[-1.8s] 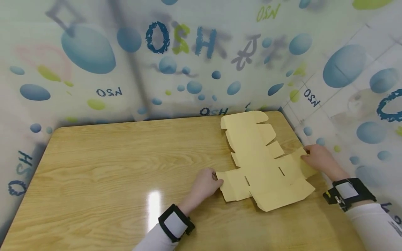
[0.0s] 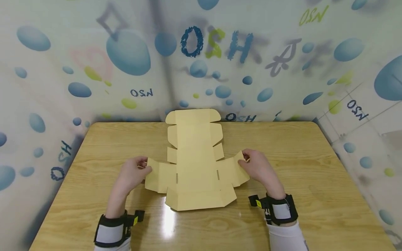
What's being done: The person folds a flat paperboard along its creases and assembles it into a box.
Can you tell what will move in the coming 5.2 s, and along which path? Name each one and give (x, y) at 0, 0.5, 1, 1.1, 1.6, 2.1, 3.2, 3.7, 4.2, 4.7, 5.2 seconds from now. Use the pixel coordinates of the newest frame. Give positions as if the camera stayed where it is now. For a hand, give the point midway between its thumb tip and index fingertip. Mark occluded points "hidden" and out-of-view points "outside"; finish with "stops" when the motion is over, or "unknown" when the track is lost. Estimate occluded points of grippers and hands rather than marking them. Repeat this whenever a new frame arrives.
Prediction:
yellow paperboard box blank: (196, 159) (196, 159) (196, 159) (196, 159) (197, 160) (197, 160) (198, 160) (198, 160) (199, 163) stops
left hand: (154, 164) (154, 146) (166, 130) (169, 128) (174, 131) (163, 153) (147, 127) (159, 131) (155, 165) (152, 173) (141, 140)
right hand: (244, 160) (248, 144) (245, 165) (242, 171) (236, 190) (248, 156) (262, 155) (249, 171) (246, 145) (238, 134) (249, 134)

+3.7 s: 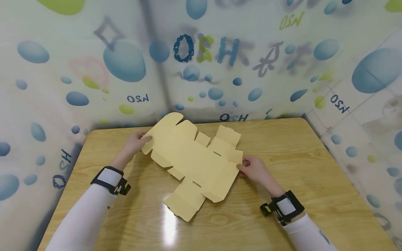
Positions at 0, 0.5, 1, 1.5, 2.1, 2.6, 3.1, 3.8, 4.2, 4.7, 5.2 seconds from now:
yellow paperboard box blank: (195, 159) (196, 162) (197, 165) (197, 165) (196, 165) (195, 167) (198, 171) (200, 171) (200, 171) (202, 173) (204, 173)
left hand: (156, 134) (154, 166) (152, 174) (140, 143) (154, 142) (154, 164) (164, 188) (165, 157) (174, 162) (177, 176) (185, 187)
right hand: (243, 167) (240, 142) (232, 133) (242, 132) (251, 158) (246, 146) (235, 132) (238, 132) (253, 144) (256, 148) (246, 133)

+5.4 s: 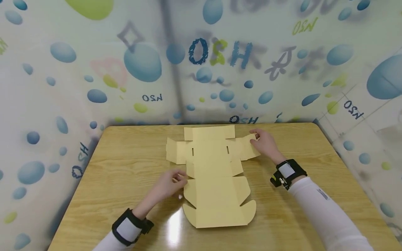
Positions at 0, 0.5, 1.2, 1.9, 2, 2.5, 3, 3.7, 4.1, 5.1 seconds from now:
yellow paperboard box blank: (212, 172) (213, 172) (213, 173) (210, 177) (211, 177) (210, 178) (211, 178) (210, 183) stops
left hand: (192, 179) (174, 142) (173, 147) (171, 148) (171, 149) (170, 150) (171, 150) (171, 150) (172, 150) (191, 142)
right hand: (255, 136) (259, 129) (248, 126) (219, 128) (216, 130) (210, 133) (213, 133) (216, 141) stops

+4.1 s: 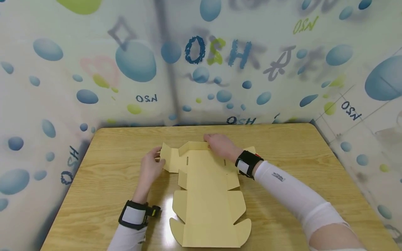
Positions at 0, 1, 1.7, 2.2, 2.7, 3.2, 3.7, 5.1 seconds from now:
left hand: (168, 153) (188, 145) (195, 146) (194, 135) (193, 134) (191, 141) (193, 149) (193, 155)

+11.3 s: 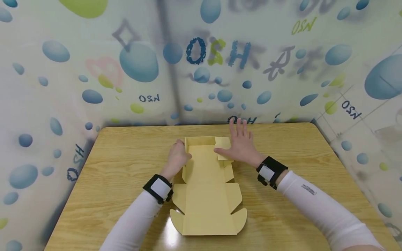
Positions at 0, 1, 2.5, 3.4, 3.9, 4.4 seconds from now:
left hand: (191, 152) (192, 151) (192, 152) (192, 151) (192, 137) (196, 136)
right hand: (229, 134) (227, 143) (230, 153) (229, 153) (223, 137) (239, 148)

